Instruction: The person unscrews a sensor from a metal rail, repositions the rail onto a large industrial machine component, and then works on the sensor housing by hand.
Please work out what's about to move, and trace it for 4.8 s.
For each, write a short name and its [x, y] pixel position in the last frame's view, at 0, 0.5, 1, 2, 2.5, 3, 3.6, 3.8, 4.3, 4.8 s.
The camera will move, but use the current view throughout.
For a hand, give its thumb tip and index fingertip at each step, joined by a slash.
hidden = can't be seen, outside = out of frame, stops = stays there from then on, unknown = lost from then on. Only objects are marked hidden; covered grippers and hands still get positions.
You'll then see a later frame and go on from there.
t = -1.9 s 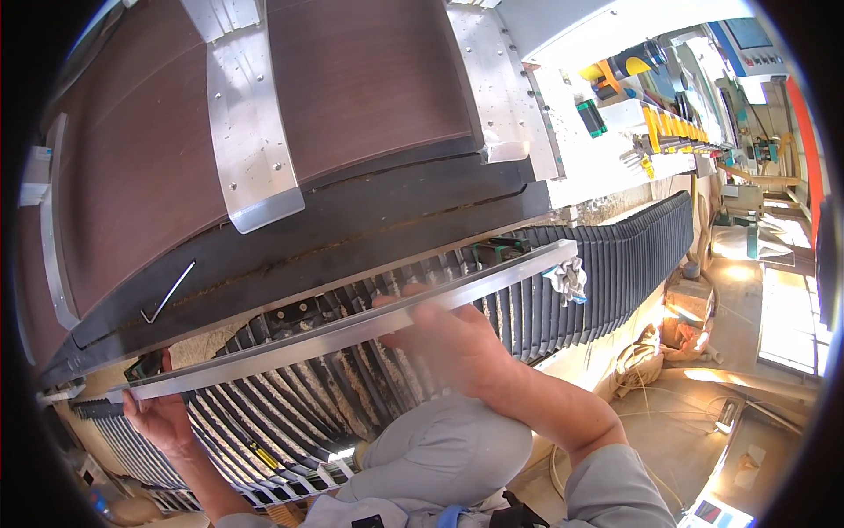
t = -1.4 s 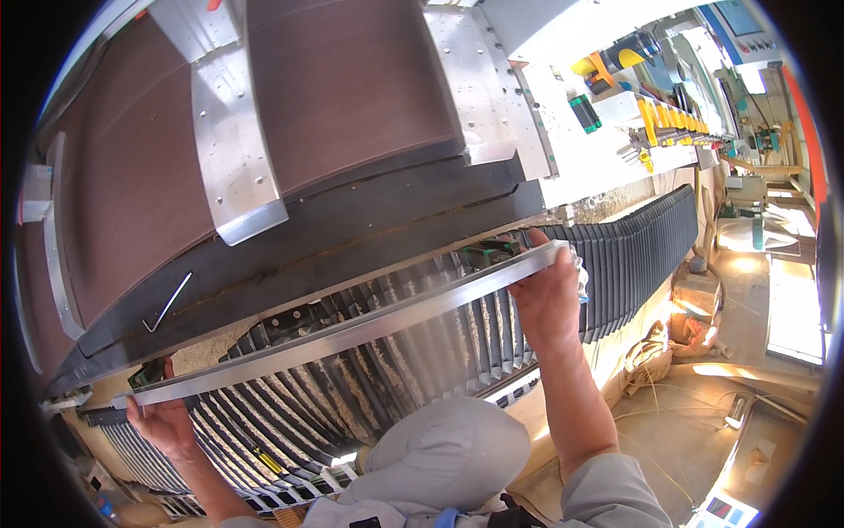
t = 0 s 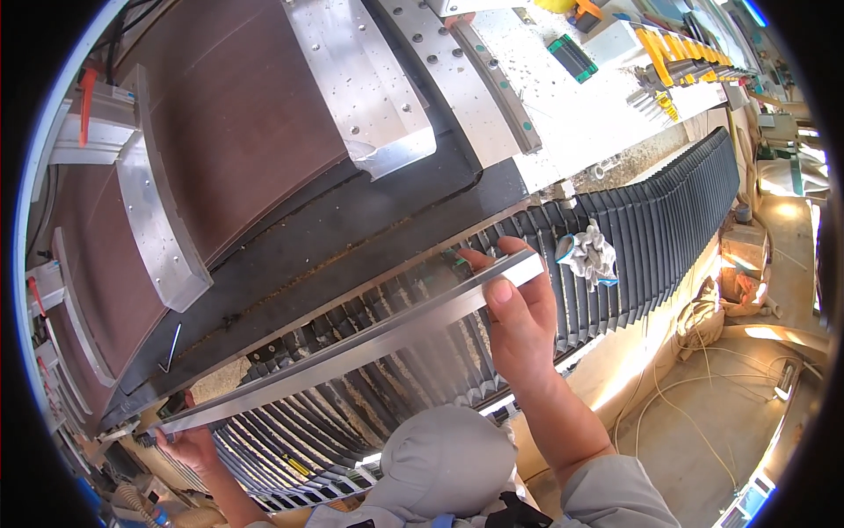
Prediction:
long aluminium rail with green slider blocks: [346, 359] [290, 375] [281, 380] [299, 376] [313, 359] [332, 370] [339, 372] [337, 369] [318, 349] [272, 375]
left hand: [156, 431]/[158, 397] [160, 430]/[163, 393] [159, 426]/[164, 391] [160, 429]/[161, 398] [154, 423]/[158, 395] [149, 429]/[151, 402] [150, 431]/[153, 402] [152, 430]/[155, 400] [154, 429]/[161, 401] [171, 426]/[179, 397]
right hand: [499, 282]/[497, 241] [562, 242]/[527, 215] [563, 239]/[525, 214] [541, 261]/[512, 229] [519, 263]/[499, 229] [491, 290]/[457, 252] [487, 294]/[459, 257] [487, 291]/[458, 256] [480, 268]/[448, 245] [565, 223]/[514, 204]

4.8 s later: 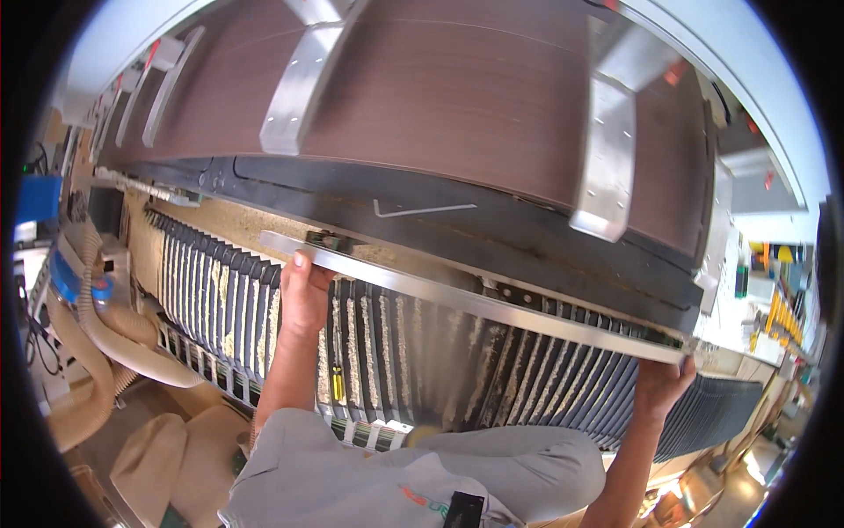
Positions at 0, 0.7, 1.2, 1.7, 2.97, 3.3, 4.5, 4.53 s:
long aluminium rail with green slider blocks: [496, 310] [497, 317] [483, 323] [484, 315] [554, 393] [605, 437] outside outside
left hand: [292, 252]/[321, 235] [299, 259]/[337, 241] [295, 262]/[334, 240] [283, 252]/[325, 239] [304, 379]/[361, 279] [409, 450]/[454, 365] outside outside
right hand: [693, 358]/[674, 330] [707, 362]/[687, 334] [706, 365]/[686, 335] [702, 366]/[690, 336] [734, 403]/[721, 358] [749, 442]/[747, 400] outside/[670, 527] outside/[667, 525]

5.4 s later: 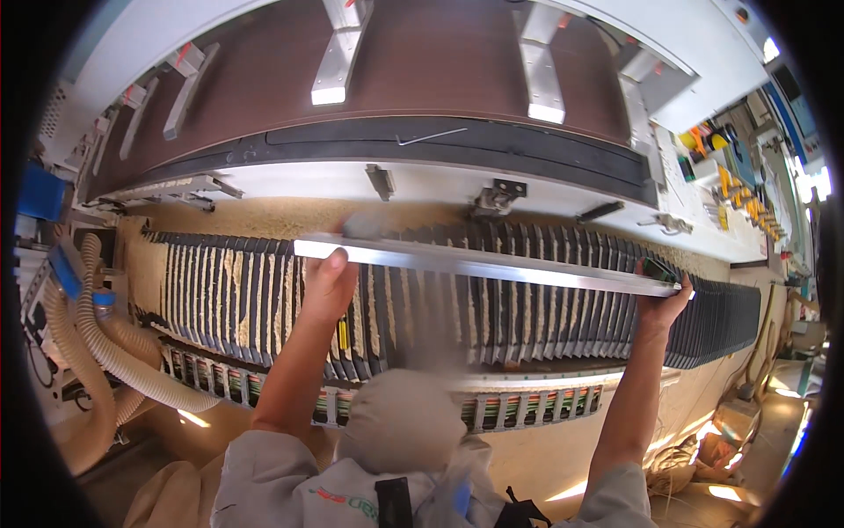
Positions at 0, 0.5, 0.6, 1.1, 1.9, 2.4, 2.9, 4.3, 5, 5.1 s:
long aluminium rail with green slider blocks: [514, 269] [502, 223] [501, 223] [502, 228] [501, 226] [498, 228] [498, 228] [492, 220] stops
left hand: [338, 252]/[352, 213] [370, 202]/[365, 179] [369, 202]/[365, 180] [375, 206]/[363, 179] [375, 203]/[365, 178] [373, 205]/[363, 180] [373, 202]/[364, 178] [369, 196]/[364, 187] [363, 187]/[363, 185] [363, 186]/[363, 185]
right hand: [684, 274]/[669, 254] [671, 226]/[656, 212] [671, 224]/[655, 211] [669, 220]/[653, 210] [671, 216]/[654, 207] [677, 216]/[660, 207] [673, 219]/[657, 209] [665, 215]/[648, 207] stops

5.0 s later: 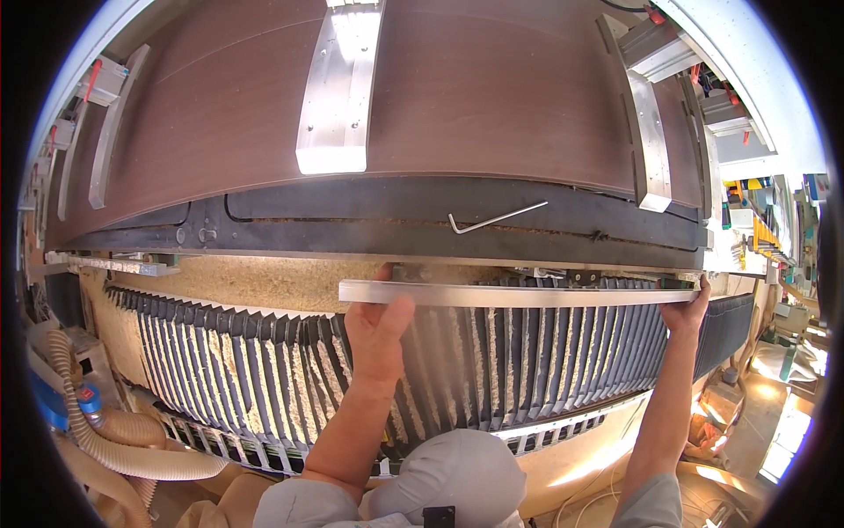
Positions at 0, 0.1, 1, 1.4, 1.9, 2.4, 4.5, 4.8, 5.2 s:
long aluminium rail with green slider blocks: [547, 297] [546, 297] [541, 320] [542, 318] [546, 331] [553, 295] outside hidden [692, 495]
left hand: [403, 296]/[389, 264] [403, 295]/[389, 263] [368, 297]/[360, 282] [362, 301]/[358, 291] [351, 309]/[349, 291] [369, 297]/[360, 287] [450, 508]/[457, 512] [479, 512]/[483, 508] [474, 459]/[486, 444]

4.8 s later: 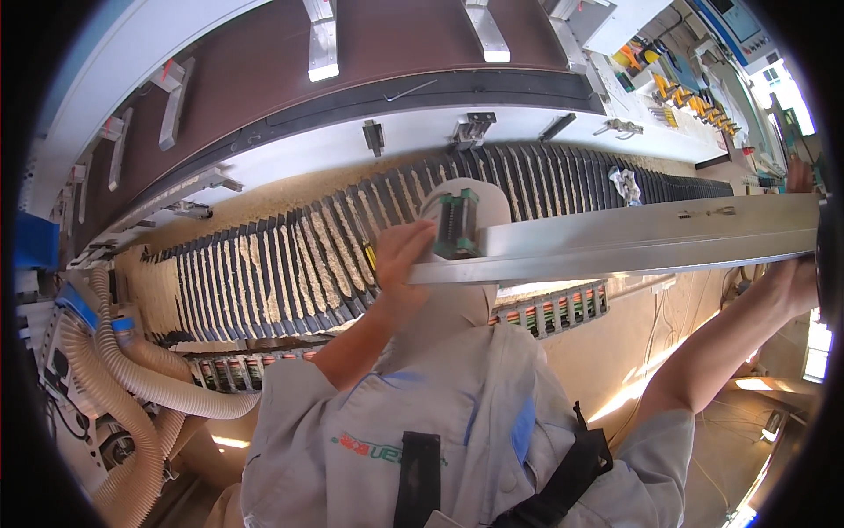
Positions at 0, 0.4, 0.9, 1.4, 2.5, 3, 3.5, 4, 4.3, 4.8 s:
long aluminium rail with green slider blocks: [673, 235] [654, 218] [630, 223] [637, 221] [679, 231] [695, 230] [715, 237] stops
left hand: [442, 259]/[433, 227] [439, 242]/[440, 220] [375, 137]/[365, 132] [372, 119]/[374, 124] [458, 262]/[470, 232] [486, 271]/[493, 238] [495, 275]/[502, 251] [494, 280]/[503, 262] [488, 275]/[494, 259] [487, 273]/[487, 258]

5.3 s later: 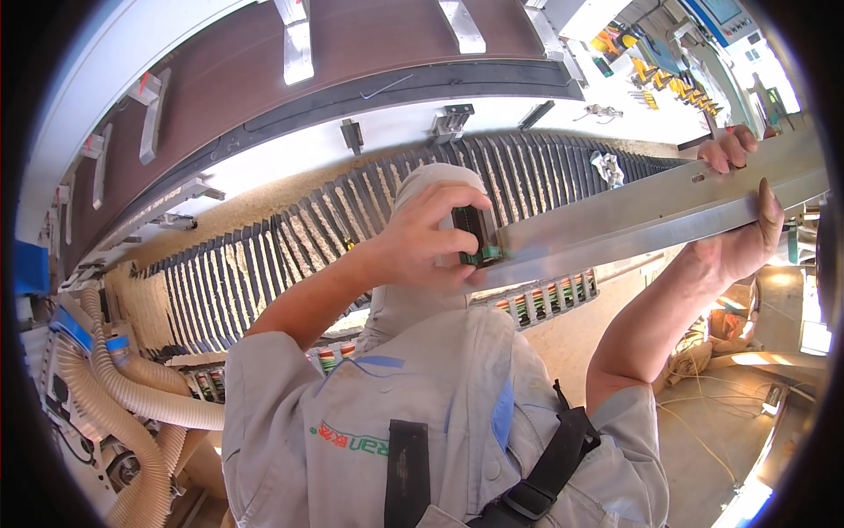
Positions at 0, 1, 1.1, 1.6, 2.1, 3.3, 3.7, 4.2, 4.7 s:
long aluminium rail with green slider blocks: [691, 205] [698, 196] [696, 195] [697, 204] [697, 205] [691, 210] [695, 201] [697, 207] [710, 219]
right hand: [771, 199]/[765, 128] [767, 194]/[764, 130] [766, 193]/[763, 130] [768, 200]/[766, 143] [764, 190]/[762, 143] [755, 197]/[753, 149] [761, 185]/[754, 138] [762, 193]/[754, 145] [777, 207]/[778, 160]

